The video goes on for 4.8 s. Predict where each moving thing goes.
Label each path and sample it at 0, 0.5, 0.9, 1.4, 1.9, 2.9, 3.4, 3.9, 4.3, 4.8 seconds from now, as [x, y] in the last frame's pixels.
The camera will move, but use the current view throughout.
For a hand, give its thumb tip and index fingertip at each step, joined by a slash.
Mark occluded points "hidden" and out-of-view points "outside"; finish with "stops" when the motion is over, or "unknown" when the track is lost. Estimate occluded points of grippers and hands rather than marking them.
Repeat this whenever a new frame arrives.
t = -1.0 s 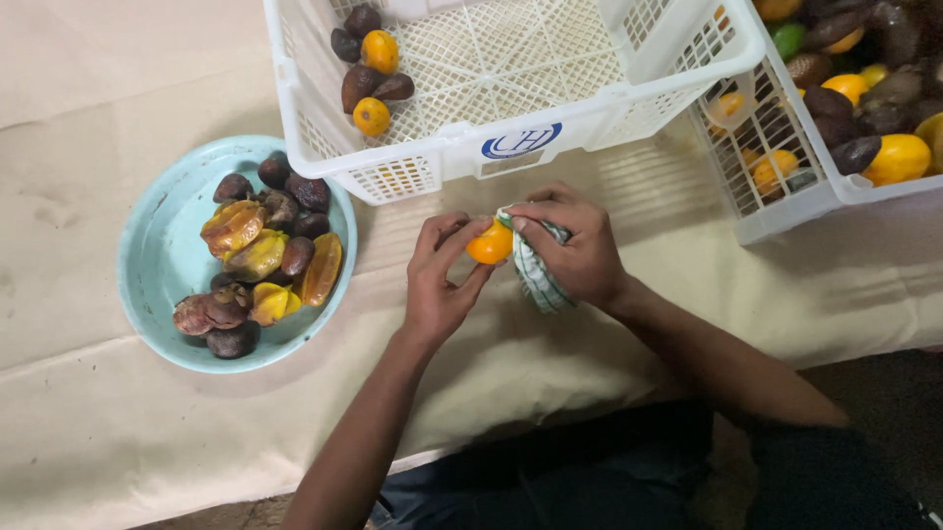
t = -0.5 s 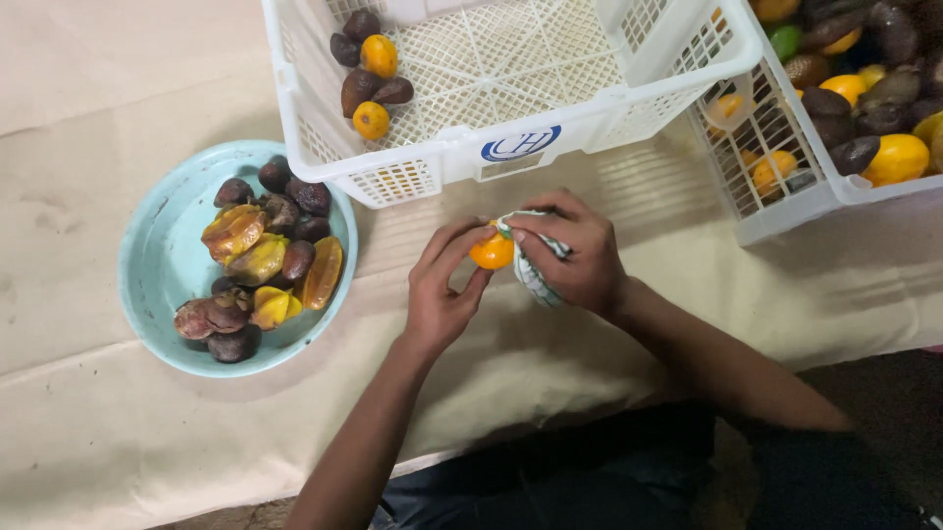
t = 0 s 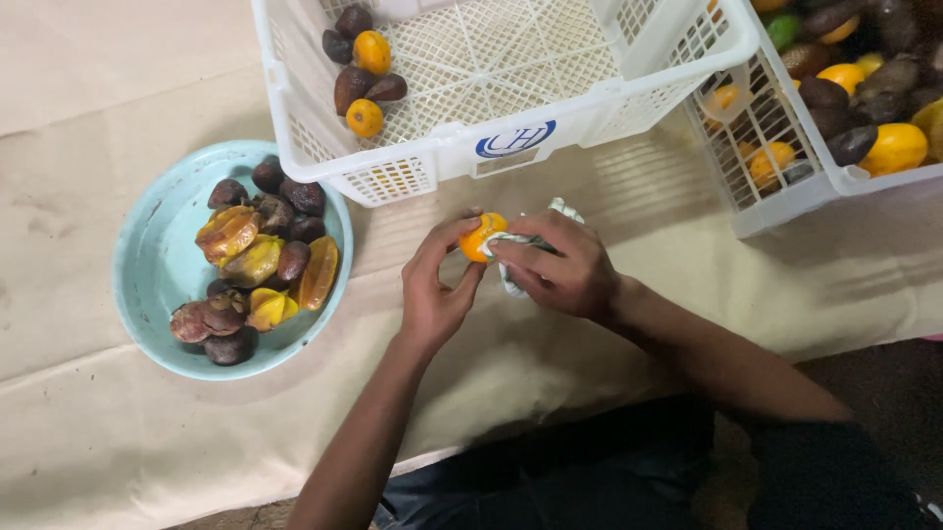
green and white checked cloth: [530, 247] [528, 259] [538, 255] [530, 247] [533, 258] [531, 251] [545, 259] [539, 260] [527, 253] [543, 263]
left hand: [485, 255]/[477, 220] [481, 248]/[474, 218] [498, 266]/[486, 230] [497, 262]/[475, 217] [501, 259]/[472, 213] [504, 268]/[482, 214] [510, 270]/[485, 218] [509, 267]/[483, 227] stops
right hand: [508, 256]/[496, 251] [512, 246]/[502, 237] [520, 218]/[510, 211] [512, 255]/[502, 251] [518, 241]/[509, 233] [504, 260]/[494, 254] [520, 217]/[514, 210] [512, 224]/[505, 217] [501, 261]/[493, 254] [517, 221]/[510, 213]

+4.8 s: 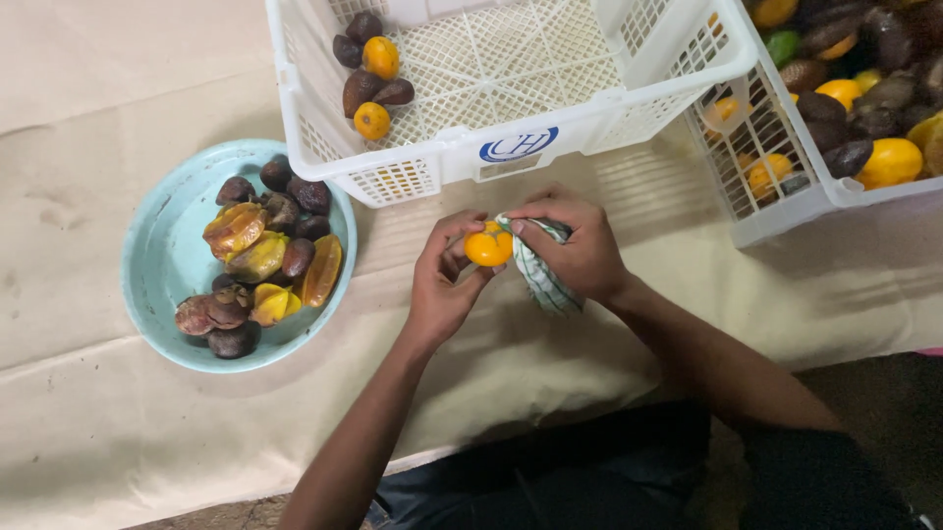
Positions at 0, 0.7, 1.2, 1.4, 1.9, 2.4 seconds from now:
left hand: [502, 263]/[479, 228] [481, 252]/[478, 230] [485, 259]/[490, 247] [484, 255]/[490, 244] [486, 254]/[492, 249] [478, 250]/[476, 246]
right hand: [515, 222]/[509, 215] [516, 224]/[508, 216] [511, 228]/[504, 223] [517, 217]/[510, 210] [510, 226]/[502, 219] [501, 250]/[494, 241]

